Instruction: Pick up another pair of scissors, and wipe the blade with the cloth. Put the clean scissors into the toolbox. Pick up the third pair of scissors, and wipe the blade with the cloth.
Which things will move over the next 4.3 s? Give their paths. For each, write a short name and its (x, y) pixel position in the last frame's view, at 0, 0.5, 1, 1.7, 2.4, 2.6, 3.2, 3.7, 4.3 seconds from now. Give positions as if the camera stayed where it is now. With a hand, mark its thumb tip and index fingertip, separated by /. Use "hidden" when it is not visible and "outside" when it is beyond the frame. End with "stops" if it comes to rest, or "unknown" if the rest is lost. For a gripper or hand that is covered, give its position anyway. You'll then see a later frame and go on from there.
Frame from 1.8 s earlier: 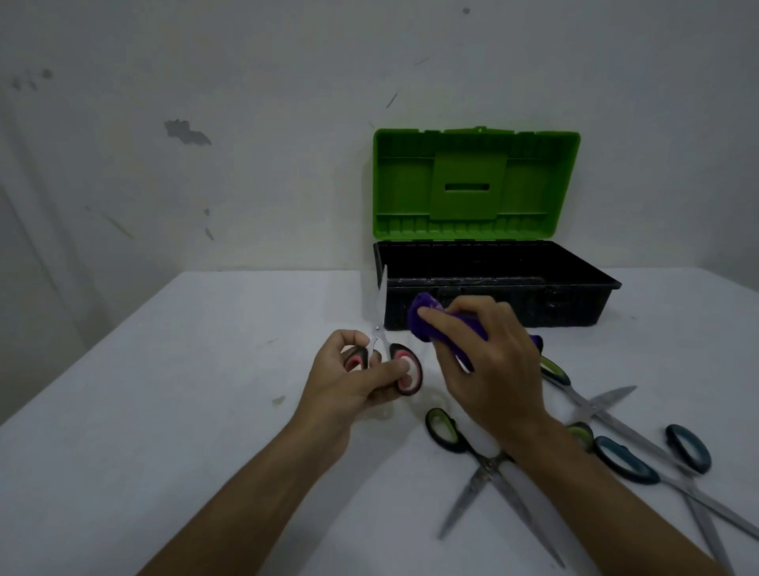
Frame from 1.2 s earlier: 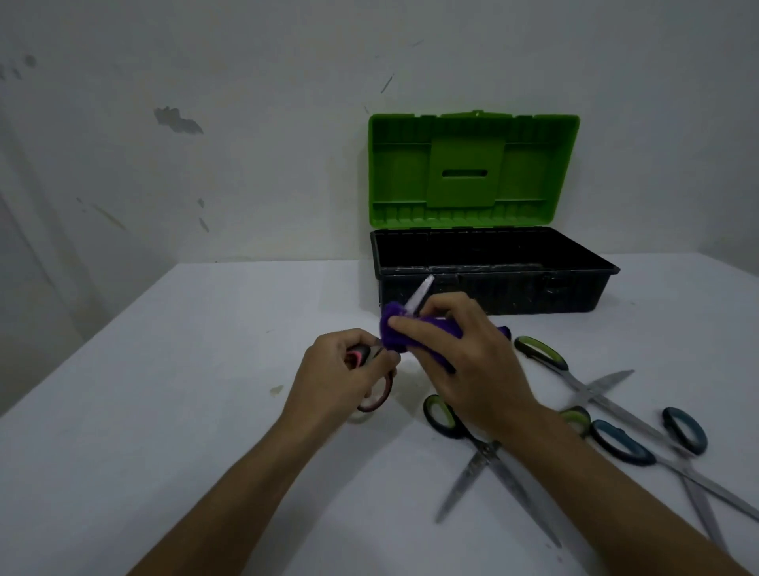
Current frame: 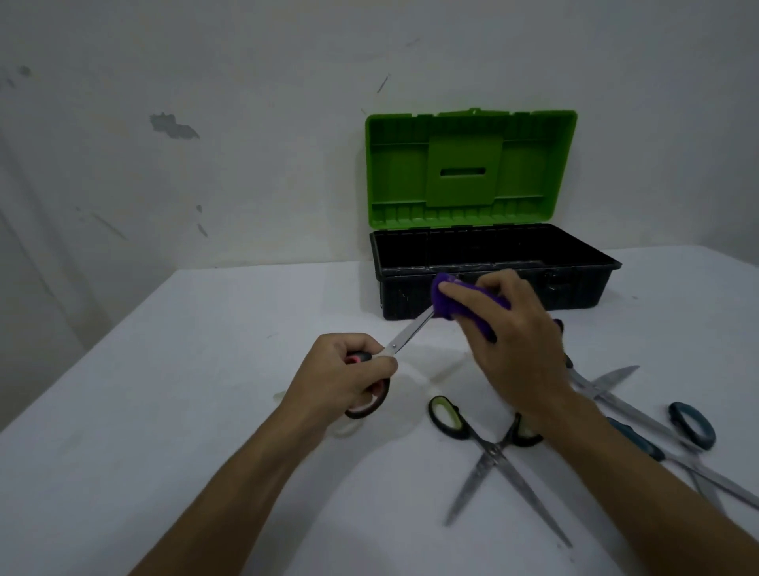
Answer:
red and black handled scissors: (390, 349) (386, 359) (378, 353) (436, 251) hidden hidden hidden hidden hidden
purple cloth: (465, 304) (466, 308) (412, 335) (509, 238) (516, 249) (515, 272) (503, 328) (468, 301) (436, 329)
small green and black handled scissors: (493, 451) (493, 451) (493, 451) (493, 451) (493, 451) (493, 451) (481, 441) (379, 334) (388, 347)
left hand: (392, 364)/(387, 375) (391, 369)/(380, 378) (385, 357)/(377, 367) (440, 242)/(423, 256) (462, 236)/(460, 244) (462, 274)/(456, 277) (458, 431)/(486, 403) (372, 365)/(377, 355) (382, 356)/(379, 370)
right hand: (456, 314)/(454, 278) (460, 320)/(456, 286) (412, 350)/(404, 314) (498, 235)/(491, 226) (501, 250)/(499, 232) (499, 276)/(494, 256) (489, 333)/(484, 302) (458, 306)/(455, 277) (432, 351)/(424, 315)

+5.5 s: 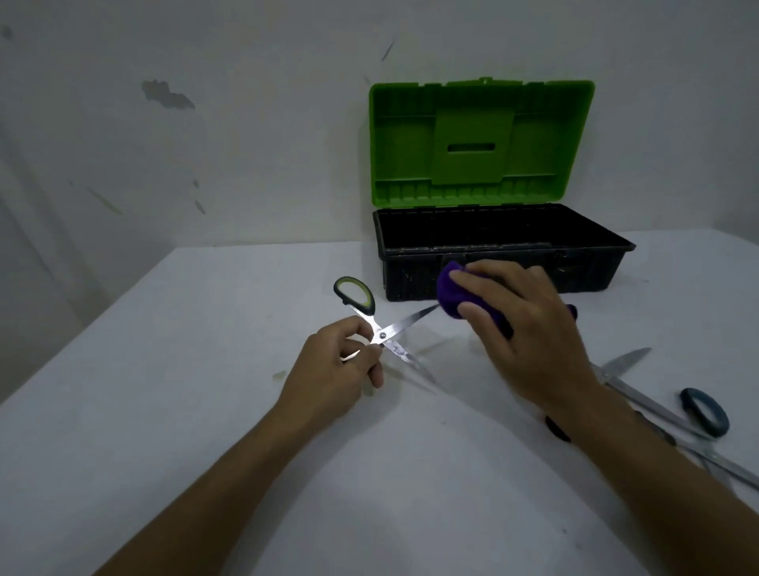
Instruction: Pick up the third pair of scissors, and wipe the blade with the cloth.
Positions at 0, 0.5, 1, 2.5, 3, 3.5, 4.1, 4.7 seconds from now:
purple cloth: (467, 296) (456, 303) (449, 311) (423, 320) (429, 319) (435, 312) (422, 323) (415, 335)
small green and black handled scissors: (382, 336) (390, 336) (396, 342) (372, 329) (350, 307) (357, 309) (364, 312) (366, 313)
left hand: (374, 342)/(374, 349) (379, 343)/(383, 353) (385, 345)/(388, 357) (356, 328)/(369, 346) (341, 311)/(353, 322) (346, 318)/(353, 334) (354, 319)/(367, 328) (353, 319)/(367, 333)
right hand: (466, 300)/(462, 269) (461, 309)/(454, 282) (451, 323)/(444, 292) (423, 337)/(416, 295) (431, 332)/(424, 298) (433, 327)/(434, 291) (416, 339)/(417, 299) (413, 358)/(409, 317)

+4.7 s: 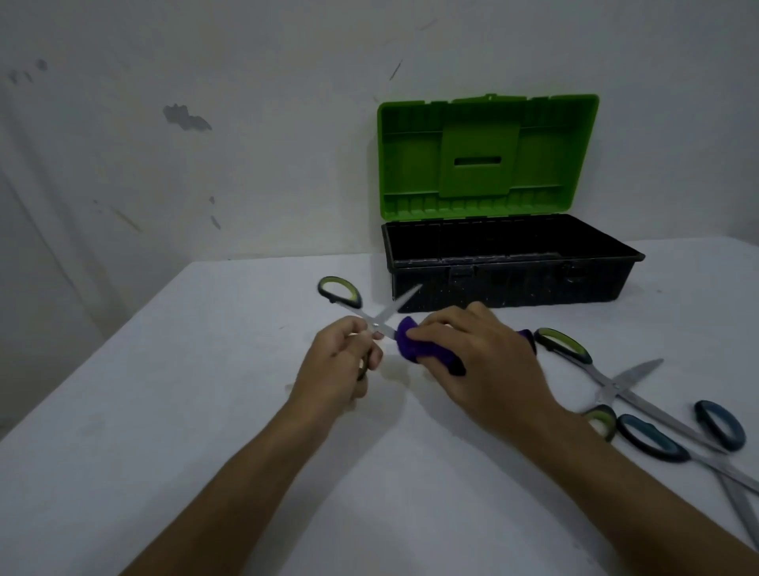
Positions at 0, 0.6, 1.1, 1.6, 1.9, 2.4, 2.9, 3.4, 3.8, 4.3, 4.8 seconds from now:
purple cloth: (425, 347) (468, 322) (454, 322) (469, 305) (424, 340) (454, 308) (456, 315) (462, 303) (444, 324) (443, 330) (453, 329)
small green and black handled scissors: (376, 324) (339, 296) (391, 333) (396, 350) (394, 349) (398, 345) (392, 342) (398, 345) (401, 346) (373, 318) (341, 312)
left hand: (363, 331)/(377, 346) (334, 309)/(347, 325) (383, 340)/(387, 350) (397, 352)/(389, 367) (396, 349)/(390, 365) (396, 346)/(389, 365) (392, 344)/(385, 357) (396, 344)/(388, 364) (400, 348)/(392, 364) (383, 325)/(377, 342) (376, 322)/(360, 341)
right hand: (423, 370)/(419, 330) (466, 336)/(467, 305) (449, 334)/(453, 297) (472, 315)/(463, 293) (427, 356)/(416, 330) (458, 321)/(448, 300) (458, 322)/(444, 306) (461, 316)/(456, 285) (442, 338)/(435, 304) (437, 345)/(435, 307) (445, 339)/(444, 303)

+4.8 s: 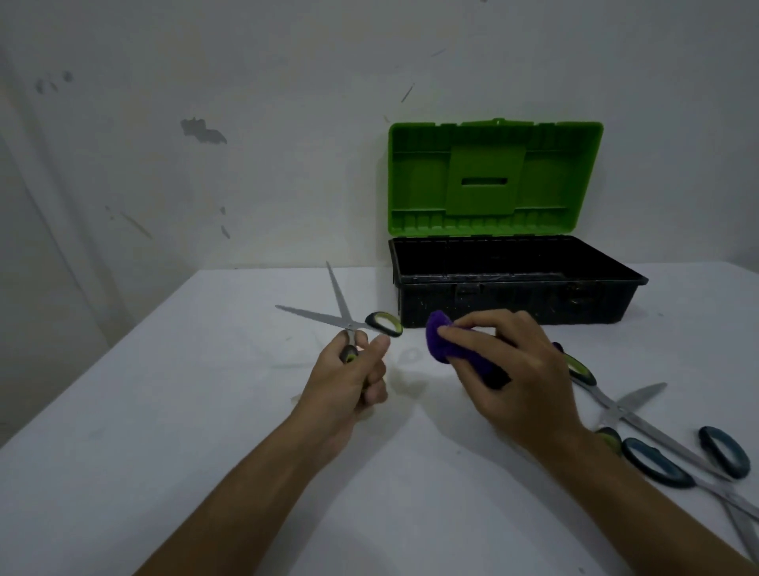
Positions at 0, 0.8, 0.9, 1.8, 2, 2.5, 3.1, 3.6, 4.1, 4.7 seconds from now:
purple cloth: (460, 346) (479, 336) (471, 342) (431, 369) (496, 320) (485, 327) (484, 326) (473, 335) (492, 322) (479, 321)
small green and black handled scissors: (350, 325) (394, 352) (402, 360) (413, 394) (412, 384) (417, 386) (391, 344) (414, 365) (432, 371) (424, 381)
left hand: (384, 337)/(368, 355) (418, 374)/(416, 369) (423, 382)/(420, 367) (429, 406)/(435, 408) (428, 403)/(429, 414) (428, 405)/(434, 416) (385, 358)/(413, 360) (417, 364)/(431, 370) (431, 373)/(450, 395) (458, 413)/(429, 415)
right hand: (452, 356)/(451, 320) (469, 344)/(471, 310) (462, 350)/(462, 313) (435, 379)/(419, 346) (491, 333)/(494, 295) (482, 340)/(481, 301) (479, 337)/(481, 298) (470, 345)/(469, 304) (483, 335)/(486, 303) (476, 336)/(476, 301)

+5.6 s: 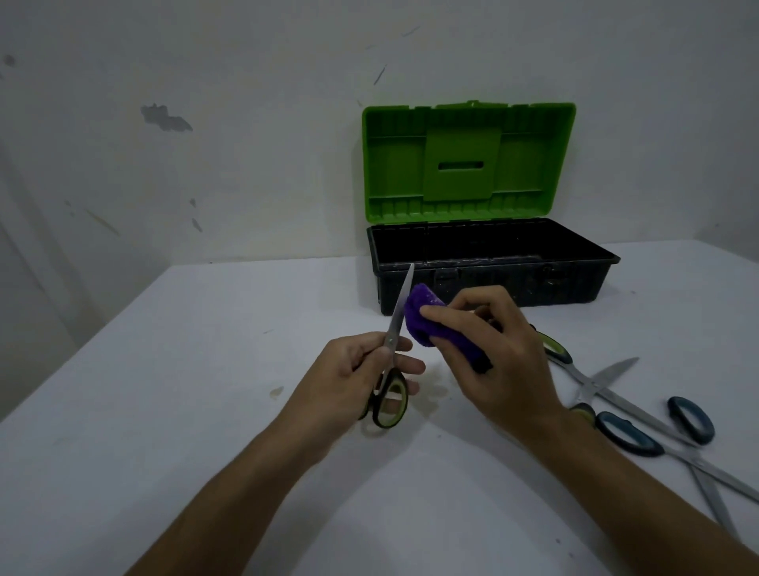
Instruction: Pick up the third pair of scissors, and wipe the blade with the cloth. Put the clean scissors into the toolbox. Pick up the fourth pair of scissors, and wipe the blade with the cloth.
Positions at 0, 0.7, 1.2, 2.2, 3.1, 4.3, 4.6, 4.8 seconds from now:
purple cloth: (438, 323) (418, 342) (448, 305) (473, 211) (525, 220) (685, 375) (601, 313) (507, 296)
small green and black handled scissors: (391, 342) (392, 380) (374, 347) (417, 269) (452, 264) hidden hidden hidden
large green and black handled scissors: (592, 385) (592, 385) (592, 385) (592, 385) (592, 385) (579, 372) (487, 306) (427, 295)
left hand: (389, 341)/(415, 345) (403, 368)/(404, 371) (354, 345)/(372, 357) (420, 273)/(425, 292) (456, 251)/(453, 256) (553, 400)/(551, 393) (486, 380)/(487, 350) (432, 359)/(443, 326)
right hand: (436, 336)/(433, 298) (419, 360)/(408, 328) (446, 314)/(454, 273) (475, 211)/(468, 203) (516, 214)/(508, 213) (668, 344)/(665, 318) (564, 303)/(579, 251) (483, 304)/(496, 257)

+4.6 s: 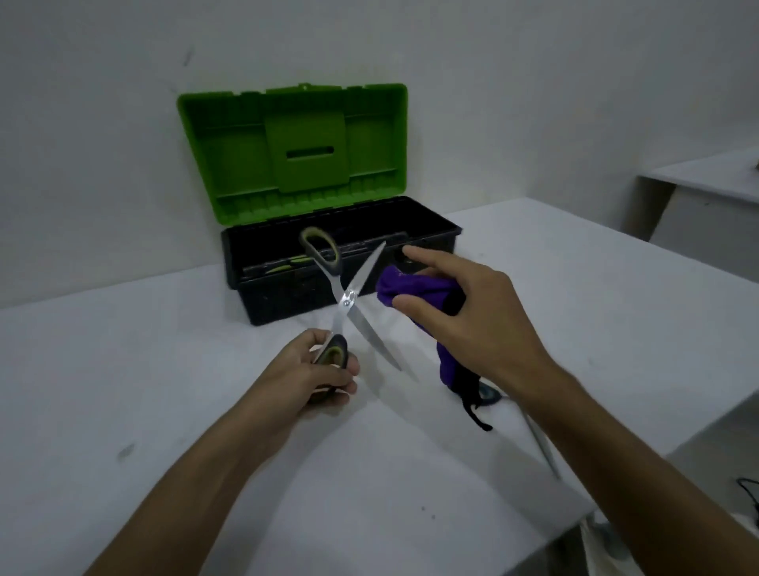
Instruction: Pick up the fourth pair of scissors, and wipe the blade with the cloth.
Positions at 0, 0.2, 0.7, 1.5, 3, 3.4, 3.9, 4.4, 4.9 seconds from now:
purple cloth: (429, 299) (351, 297) (296, 328) (278, 351) (321, 297) (313, 309) (339, 302) (314, 313) (275, 336)
large green and black handled scissors: (346, 302) (282, 305) (221, 337) (250, 349) (249, 355) (249, 353) (253, 362) (240, 354) (244, 334)
left hand: (351, 377)/(351, 347) (294, 373)/(300, 336) (212, 352)/(215, 385) (245, 366)/(248, 353) (229, 378)/(235, 368) (226, 377)/(234, 367) (228, 385)/(238, 375) (217, 381)/(224, 364) (238, 351)/(237, 334)
right hand: (397, 296)/(406, 243) (329, 310)/(335, 259) (287, 349)/(286, 301) (278, 369)/(258, 322) (330, 307)/(313, 280) (321, 322)/(304, 290) (348, 315)/(335, 281) (318, 325)/(304, 290) (283, 359)/(270, 322)

